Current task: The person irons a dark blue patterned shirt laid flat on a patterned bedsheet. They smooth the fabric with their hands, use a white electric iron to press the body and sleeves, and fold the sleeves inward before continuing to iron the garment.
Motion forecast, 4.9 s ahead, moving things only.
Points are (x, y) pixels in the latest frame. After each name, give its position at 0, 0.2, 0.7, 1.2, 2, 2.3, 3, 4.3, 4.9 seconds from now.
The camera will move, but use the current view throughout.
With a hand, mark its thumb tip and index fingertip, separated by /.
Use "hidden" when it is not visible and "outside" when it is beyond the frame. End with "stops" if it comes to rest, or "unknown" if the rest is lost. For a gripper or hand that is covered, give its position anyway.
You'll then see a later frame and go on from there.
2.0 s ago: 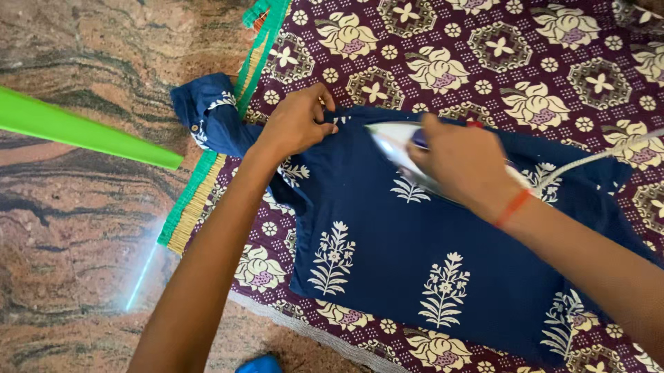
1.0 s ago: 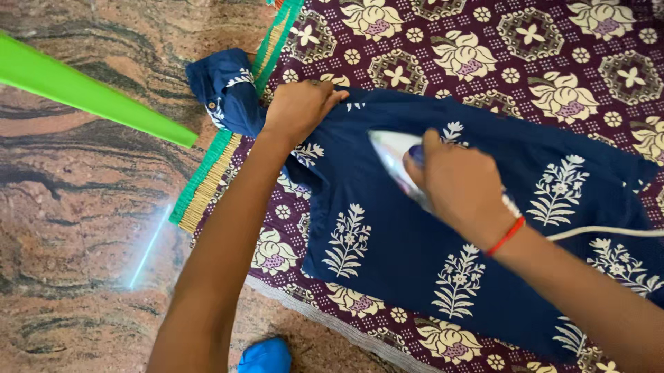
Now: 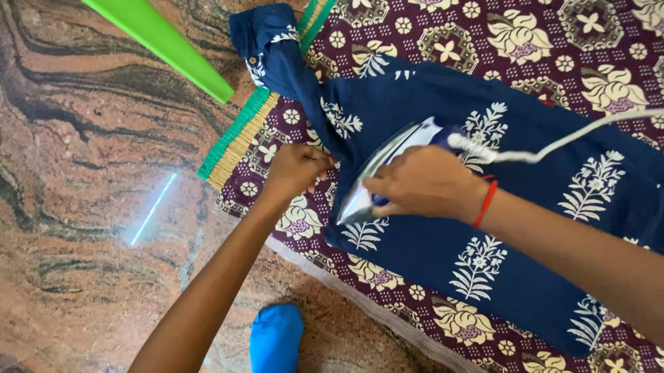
white and purple electric iron: (399, 168) (394, 188) (366, 166) (351, 187) (414, 177) (421, 227) (542, 191) outside (643, 302)
left hand: (329, 159)/(331, 165) (343, 155)/(329, 168) (328, 138)/(308, 143) (316, 132)/(296, 135) (319, 237)/(319, 240) (312, 234)/(320, 235) (318, 225)/(316, 229) (512, 182)/(533, 161) outside
right hand: (381, 219)/(382, 187) (379, 237)/(390, 211) (353, 220)/(365, 194) (339, 230)/(346, 204) (385, 184)/(407, 167) (393, 239)/(411, 220) (510, 192)/(530, 185) outside (632, 281)/(656, 283)

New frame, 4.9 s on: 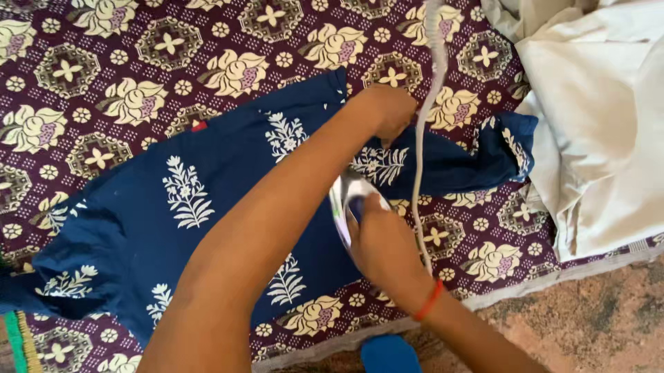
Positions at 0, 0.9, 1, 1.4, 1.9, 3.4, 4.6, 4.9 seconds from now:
white and purple electric iron: (365, 220) (443, 285) (441, 260) (357, 243) (373, 237) (296, 155) (228, 206) (205, 218)
dark blue floral shirt: (249, 212) (249, 212) (249, 212) (249, 212) (249, 212) (249, 212) (249, 212) (237, 224)
left hand: (383, 145)/(389, 132) (359, 106)/(361, 88) (338, 93)/(343, 74) (273, 115)/(281, 99) (387, 162)/(386, 164) (204, 254)/(170, 234) (84, 215)/(55, 189) outside
right hand: (347, 213)/(364, 199) (429, 255)/(448, 258) (430, 236)/(453, 247) (348, 223)/(366, 218) (361, 238)/(376, 231) (277, 172)/(284, 153) (230, 222)/(230, 204) (193, 236)/(208, 208)

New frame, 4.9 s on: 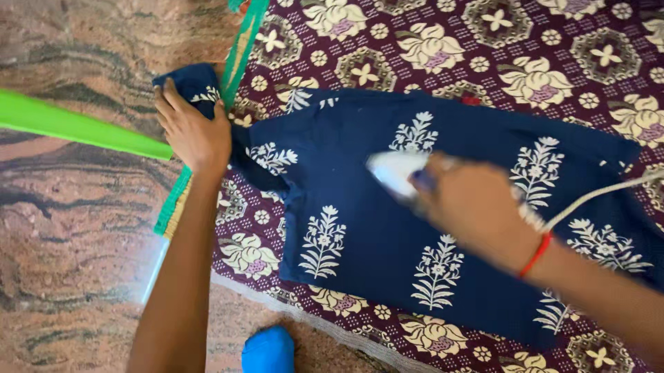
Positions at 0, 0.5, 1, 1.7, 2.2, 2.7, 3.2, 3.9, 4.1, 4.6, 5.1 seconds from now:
white and purple electric iron: (431, 186) (390, 149) (340, 234) (654, 171) (474, 179) (388, 164) (383, 156) (367, 183) (369, 145) (354, 149) (366, 178)
dark blue floral shirt: (441, 207) (434, 212) (428, 217) (431, 188) (431, 205) stops
left hand: (221, 102)/(171, 79) (137, 112)/(131, 105) (89, 130)/(62, 131) (504, 218)/(508, 166) (304, 215)/(292, 205) (288, 225)/(284, 223) (318, 137)/(315, 106) (315, 93)/(314, 92) (305, 80)/(302, 82) (296, 217)/(293, 204) (285, 222)/(280, 220)
right hand: (410, 195)/(436, 179) (356, 148)/(381, 133) (313, 260)/(320, 234) (658, 152)/(641, 172) (474, 171)/(515, 157) (366, 169)/(384, 154) (356, 157)/(375, 142) (345, 194)/(357, 169) (346, 143)/(363, 130) (333, 150)/(352, 133) (348, 193)/(360, 167)

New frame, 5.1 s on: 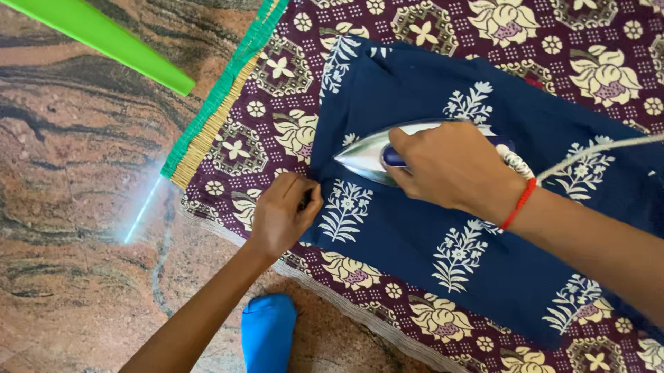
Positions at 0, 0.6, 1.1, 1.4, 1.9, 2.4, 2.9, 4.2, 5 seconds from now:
white and purple electric iron: (415, 155) (426, 163) (407, 185) (431, 153) (436, 101) (444, 133) (465, 148) (503, 205) (652, 339)
left hand: (317, 188)/(313, 186) (365, 82)/(341, 104) (360, 40)/(351, 53) (327, 183)/(314, 165) (326, 181)/(323, 174) (321, 181)/(319, 176) (321, 176)/(315, 174) (314, 168)/(305, 169) (283, 179)/(293, 166)
right hand: (393, 168)/(409, 143) (409, 178)/(427, 162) (387, 206)/(393, 180) (410, 152)/(443, 143) (409, 90)/(433, 74) (416, 134)/(439, 118) (443, 147)/(464, 134) (485, 207)/(507, 196) (648, 324)/outside

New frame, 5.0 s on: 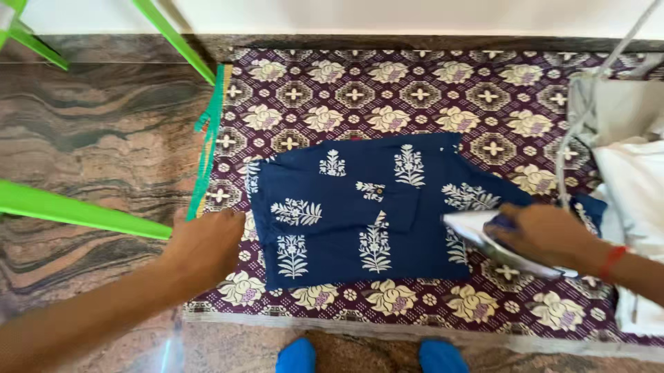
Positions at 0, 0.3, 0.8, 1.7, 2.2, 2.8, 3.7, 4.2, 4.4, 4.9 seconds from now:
white and purple electric iron: (503, 240) (512, 245) (447, 240) (490, 263) (525, 210) (379, 182) (262, 181) (242, 183) (253, 212) (227, 224)
dark blue floral shirt: (368, 207) (368, 207) (368, 207) (368, 207) (376, 200) (358, 194) (358, 205) (361, 204) (358, 209) (353, 211)
left hand: (228, 245)/(233, 235) (312, 268)/(318, 239) (289, 265)/(300, 239) (326, 228)/(330, 211) (406, 204)/(415, 180) (129, 193)/(107, 184) (156, 271)/(150, 279) (153, 280)/(151, 284) (152, 282)/(148, 281) (149, 288)/(137, 281)
right hand: (490, 231)/(506, 224) (495, 233)/(521, 226) (433, 236)/(454, 234) (476, 242)/(494, 238) (529, 190)/(546, 213) (370, 177)/(390, 169) (251, 191)/(260, 178) (235, 195)/(245, 180) (243, 228)/(244, 211) (216, 243)/(216, 226)

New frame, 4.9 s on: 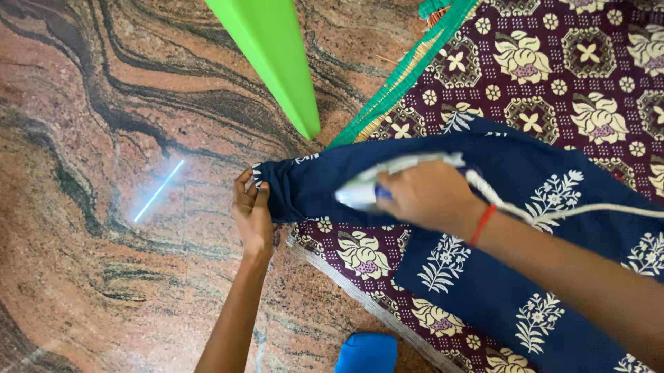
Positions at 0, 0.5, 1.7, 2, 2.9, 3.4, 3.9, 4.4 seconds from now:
white and purple electric iron: (403, 183) (371, 164) (467, 161) (480, 173) (639, 286) (524, 202) (521, 195) (525, 170)
dark blue floral shirt: (539, 254) (531, 256) (549, 257) (555, 261) (639, 269) (601, 261) (614, 266) (639, 280)
left hand: (265, 184)/(254, 167) (261, 187)/(251, 168) (261, 183)/(248, 164) (261, 185)/(249, 164) (376, 52)/outside (345, 114)/(357, 69) (338, 115)/(365, 79) (360, 112)/(394, 68)
right hand: (378, 198)/(385, 174) (351, 176)/(357, 161) (445, 171)/(466, 156) (465, 182)/(484, 166) (625, 284)/(640, 274) (493, 237)/(501, 214) (506, 235)/(501, 215) (503, 203)/(511, 184)

